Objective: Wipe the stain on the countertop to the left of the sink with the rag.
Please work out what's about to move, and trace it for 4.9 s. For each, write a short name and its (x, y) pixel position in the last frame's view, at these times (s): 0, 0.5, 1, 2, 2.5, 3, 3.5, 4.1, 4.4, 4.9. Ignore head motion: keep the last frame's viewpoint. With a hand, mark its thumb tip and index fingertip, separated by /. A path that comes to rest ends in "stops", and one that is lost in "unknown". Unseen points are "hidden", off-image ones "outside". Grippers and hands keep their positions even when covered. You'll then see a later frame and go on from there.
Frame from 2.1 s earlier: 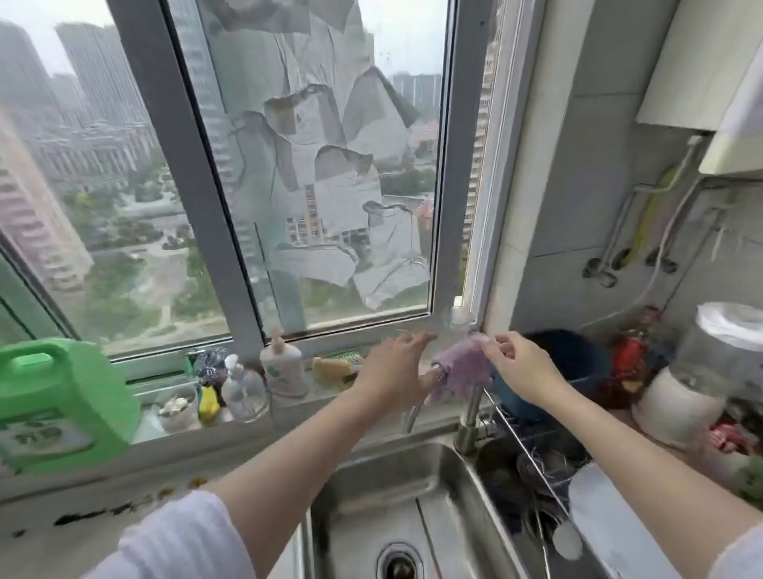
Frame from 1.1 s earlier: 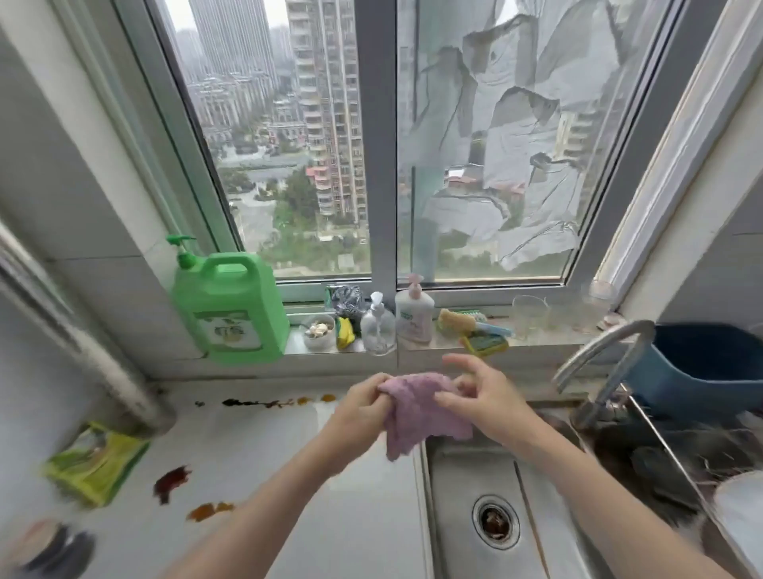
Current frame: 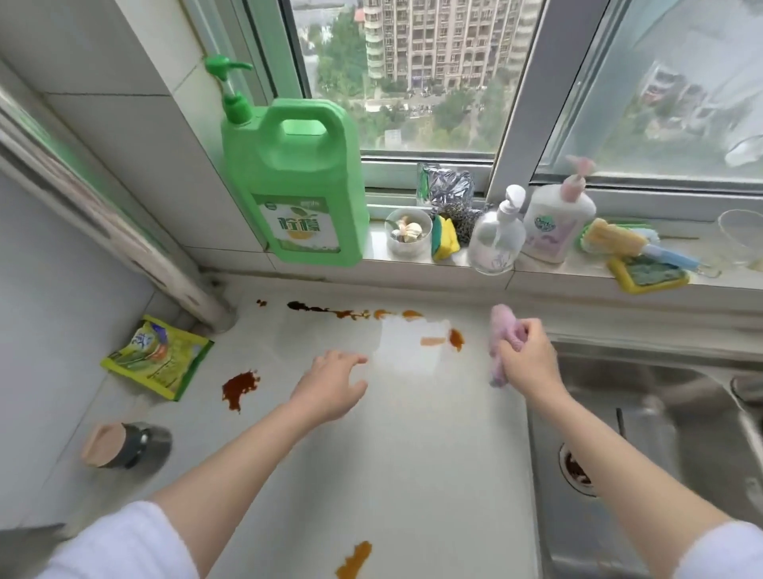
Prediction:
purple rag: (503, 340) (473, 345) (453, 349) (388, 343) (356, 342) (374, 346) (383, 332) (319, 322) (361, 316) (324, 306)
left hand: (364, 379)/(364, 356) (355, 379)/(349, 326) (355, 374)/(349, 325) (320, 368)/(323, 328) (318, 372)/(325, 326) (308, 370)/(322, 329) (268, 342)/(279, 317) (237, 343)/(273, 322) (228, 346)/(270, 321) (230, 350)/(268, 320)
right hand: (506, 343)/(510, 336) (469, 348)/(461, 345) (450, 343)/(463, 341) (382, 349)/(386, 337) (355, 363)/(349, 347) (371, 354)/(367, 342) (380, 332)/(380, 325) (305, 335)/(307, 320) (352, 322)/(359, 312) (307, 320)/(314, 304)

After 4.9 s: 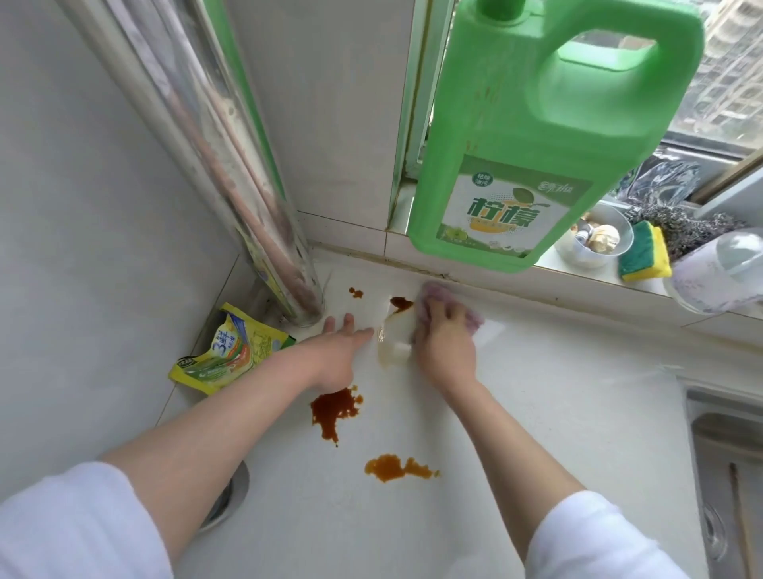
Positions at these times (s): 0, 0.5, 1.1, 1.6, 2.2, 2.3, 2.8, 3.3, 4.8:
purple rag: (445, 310) (375, 314) (385, 309) (369, 305) (389, 342) (413, 303) (487, 328) (432, 362) (287, 426)
yellow-green seasoning packet: (230, 352) (230, 352) (230, 352) (230, 352) (230, 352) (230, 352) (230, 352) (230, 352) (251, 319)
left hand: (328, 359)/(371, 320) (317, 358)/(341, 326) (329, 355)/(340, 328) (332, 354)/(341, 330) (322, 356)/(338, 328) (320, 355)/(338, 327) (322, 356)/(337, 328) (325, 361)/(342, 335) (221, 317)/(225, 282)
right hand: (423, 327)/(427, 305) (369, 337)/(358, 315) (383, 317)/(375, 318) (365, 319)/(355, 315) (398, 353)/(383, 352) (407, 317)/(397, 303) (472, 339)/(477, 326) (415, 381)/(410, 362) (290, 444)/(277, 444)

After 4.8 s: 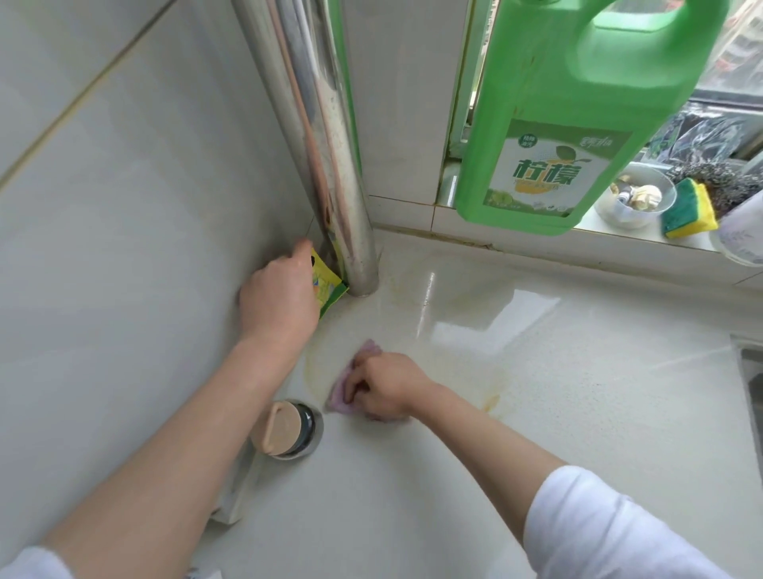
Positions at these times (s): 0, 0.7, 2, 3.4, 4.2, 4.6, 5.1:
purple rag: (354, 380) (433, 283) (632, 359) (659, 465) (638, 519) outside outside
yellow-green seasoning packet: (322, 284) (340, 322) (311, 320) stops
left hand: (303, 277)/(305, 248) (325, 304)/(331, 279) (451, 352)/(453, 322) (524, 394)/(546, 361) (480, 491)/(496, 431) (480, 507)/(495, 436) (482, 508)/(496, 437)
right hand: (358, 394)/(346, 395) (418, 302)/(412, 284) (608, 370)/(606, 357) (662, 465)/(637, 437) (632, 526)/(626, 511) outside outside

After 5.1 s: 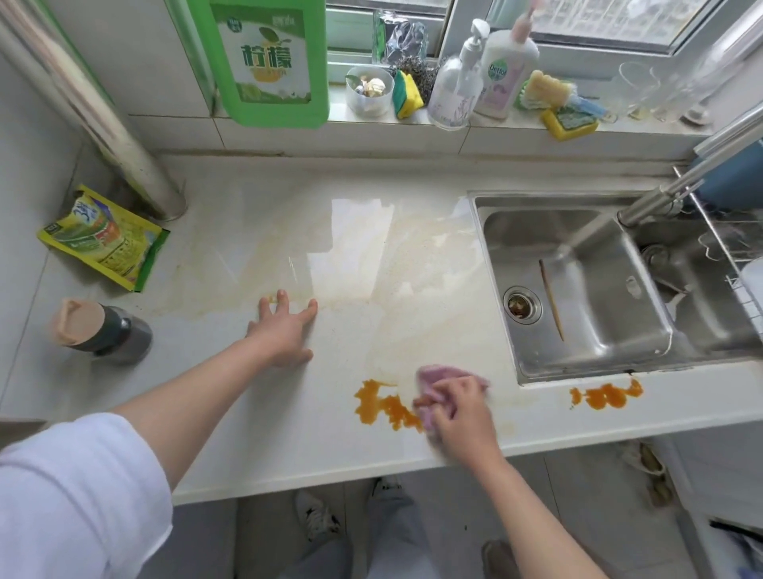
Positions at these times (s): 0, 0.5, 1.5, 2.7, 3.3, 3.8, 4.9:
purple rag: (444, 392) (415, 416) (439, 342) (280, 349) (278, 310) (239, 284) (153, 415)
spice jar with peach lid: (103, 330) (103, 330) (103, 330) (103, 330) (103, 330) (109, 334) (125, 302)
left hand: (308, 351)/(312, 298) (309, 351)/(313, 299) (305, 350)/(311, 298) (222, 370)/(234, 318) (176, 331)/(181, 316) (96, 341)/(97, 296) (121, 313)/(97, 272)
right hand: (435, 412)/(431, 398) (410, 428)/(408, 423) (436, 351)/(428, 338) (284, 370)/(276, 362) (284, 315)/(267, 311) (243, 291)/(222, 278) (169, 442)/(155, 438)

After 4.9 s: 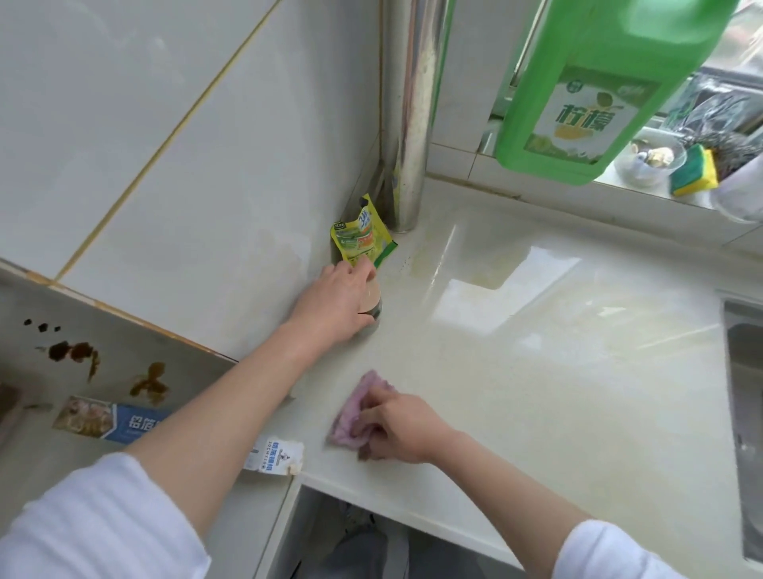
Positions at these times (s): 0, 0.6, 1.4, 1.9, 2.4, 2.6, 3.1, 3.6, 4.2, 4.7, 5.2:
purple rag: (359, 412) (403, 380) (421, 460) (462, 497) (609, 551) (743, 568) outside outside outside outside outside
left hand: (373, 319)/(367, 277) (380, 317)/(384, 300) (408, 404)/(426, 373) (423, 415)/(423, 373) (547, 476)/(555, 427) (551, 490)/(560, 443) (568, 485)/(557, 444) (679, 525)/(695, 474) (683, 509)/(684, 467) (694, 515)/(694, 473) (687, 507)/(679, 466)
right hand: (367, 444)/(355, 434) (398, 400)/(389, 387) (412, 498)/(410, 483) (457, 533)/(460, 531) outside (714, 565)/(708, 558) (742, 570)/(739, 563) outside outside outside outside

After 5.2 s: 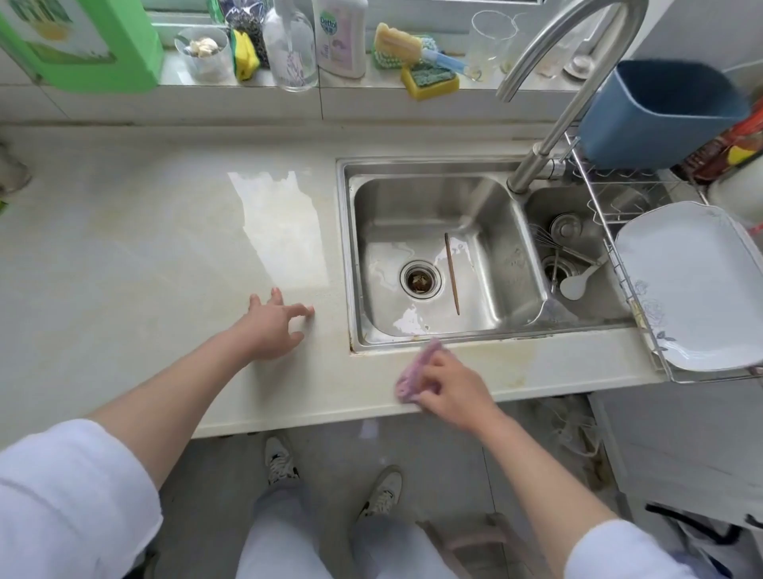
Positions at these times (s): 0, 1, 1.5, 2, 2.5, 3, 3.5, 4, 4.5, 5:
purple rag: (418, 374) (465, 353) (431, 357) (446, 364) (541, 345) (516, 348) (460, 351) (453, 363) (313, 388) (318, 365)
left hand: (302, 333)/(308, 306) (339, 352)/(333, 298) (338, 353)/(333, 299) (337, 353)/(332, 299) (339, 352)/(334, 299) (340, 351)/(335, 299) (338, 352)/(334, 299) (322, 337)/(332, 296) (266, 317)/(290, 290) (212, 317)/(221, 265)
right hand: (414, 400)/(417, 394) (483, 348)/(475, 349) (448, 348)/(447, 344) (430, 368)/(443, 352) (549, 352)/(558, 338) (523, 348)/(517, 337) (461, 348)/(464, 342) (451, 379)/(451, 369) (306, 409)/(308, 403) (307, 370)/(312, 356)

